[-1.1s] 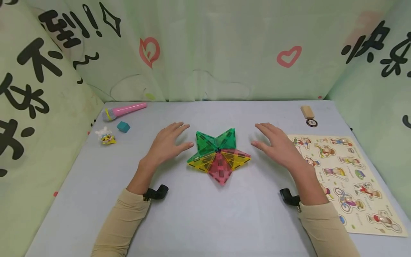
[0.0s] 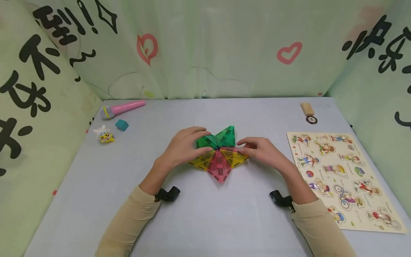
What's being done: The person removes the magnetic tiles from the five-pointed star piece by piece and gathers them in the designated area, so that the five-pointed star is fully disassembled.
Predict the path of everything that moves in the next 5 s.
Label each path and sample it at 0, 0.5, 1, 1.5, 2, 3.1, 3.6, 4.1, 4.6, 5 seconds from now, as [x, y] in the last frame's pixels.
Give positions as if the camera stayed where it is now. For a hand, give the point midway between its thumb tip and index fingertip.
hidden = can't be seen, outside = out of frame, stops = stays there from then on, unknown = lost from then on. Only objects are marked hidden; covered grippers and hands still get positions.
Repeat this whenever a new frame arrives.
pink right-triangle magnetic tile: [231, 149] [230, 149] [227, 149] [227, 149] [226, 148] [227, 145] [228, 144] [231, 141] [241, 128] [246, 112]
left hand: [216, 142] [223, 147] [222, 150] stops
right hand: [243, 147] [240, 149] [236, 149] [237, 150] [238, 150] [238, 148] [240, 147] [244, 144] [252, 131] [256, 114]

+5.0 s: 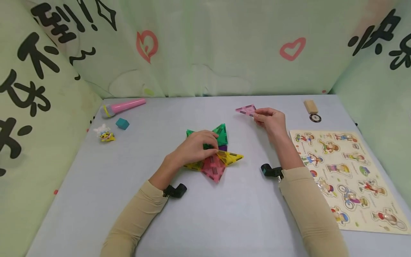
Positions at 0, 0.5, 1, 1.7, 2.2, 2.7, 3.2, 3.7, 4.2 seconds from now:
yellow right-triangle magnetic tile: [229, 157] [229, 157] [229, 157] [229, 157] [229, 157] [225, 154] [226, 153] [227, 151] [240, 130]
right hand: [259, 113] [259, 107] [257, 110] [256, 117] [245, 136] [235, 150] [236, 148] [239, 146] [254, 129]

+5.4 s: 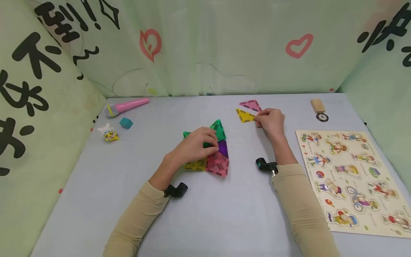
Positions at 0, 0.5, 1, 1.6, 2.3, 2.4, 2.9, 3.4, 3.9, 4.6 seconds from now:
magnetic tile star assembly: [211, 151] [210, 151] [210, 151] [210, 151] [209, 151] [209, 150] [209, 150] [209, 151] [208, 151] [201, 150]
purple triangle magnetic tile: [223, 148] [223, 148] [223, 148] [221, 148] [221, 148] [221, 149] [222, 148] [223, 147] [234, 131] [231, 135]
right hand: [260, 116] [246, 131] [233, 141] [232, 140] [231, 140] [231, 141] [232, 141] [234, 139] [246, 126] [243, 130]

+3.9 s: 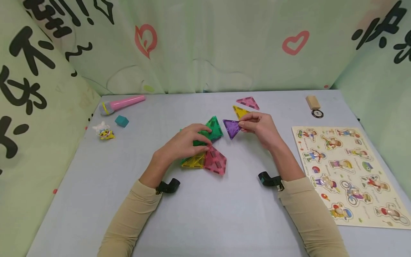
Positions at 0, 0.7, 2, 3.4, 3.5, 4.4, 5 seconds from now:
magnetic tile star assembly: [206, 148] [199, 148] [191, 148] stops
purple triangle magnetic tile: [232, 128] [228, 133] [223, 132] stops
pink right-triangle magnetic tile: [220, 159] [220, 159] [206, 155] [204, 154] [204, 154] [229, 136] [274, 129]
left hand: [215, 147] [208, 148] [201, 147] [201, 147] [201, 148] [200, 151] [200, 151]
right hand: [243, 123] [241, 127] [215, 153] [216, 151] [216, 151] [238, 133] [283, 126]

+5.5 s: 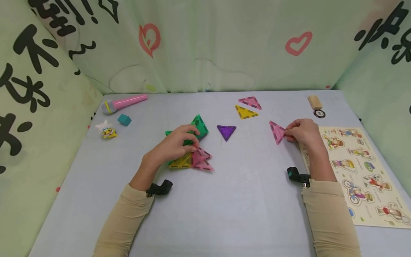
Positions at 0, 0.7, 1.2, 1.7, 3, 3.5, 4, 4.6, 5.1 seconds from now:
pink right-triangle magnetic tile: [199, 163] [199, 163] [198, 163] [200, 160] [228, 147] [260, 135] stops
right hand: [288, 131] [237, 141] [210, 166] [211, 164] [240, 153] [270, 139] [271, 141] [246, 144] [212, 144]

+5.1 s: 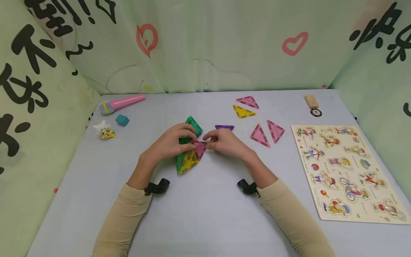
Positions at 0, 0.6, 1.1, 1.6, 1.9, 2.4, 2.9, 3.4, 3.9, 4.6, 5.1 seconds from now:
small pink equilateral magnetic tile: [200, 149] [200, 150] [207, 138] [222, 114] [221, 116] stops
right hand: [211, 144] [207, 144] [217, 136] [232, 113] [232, 116] [224, 124] [203, 156] [199, 164] stops

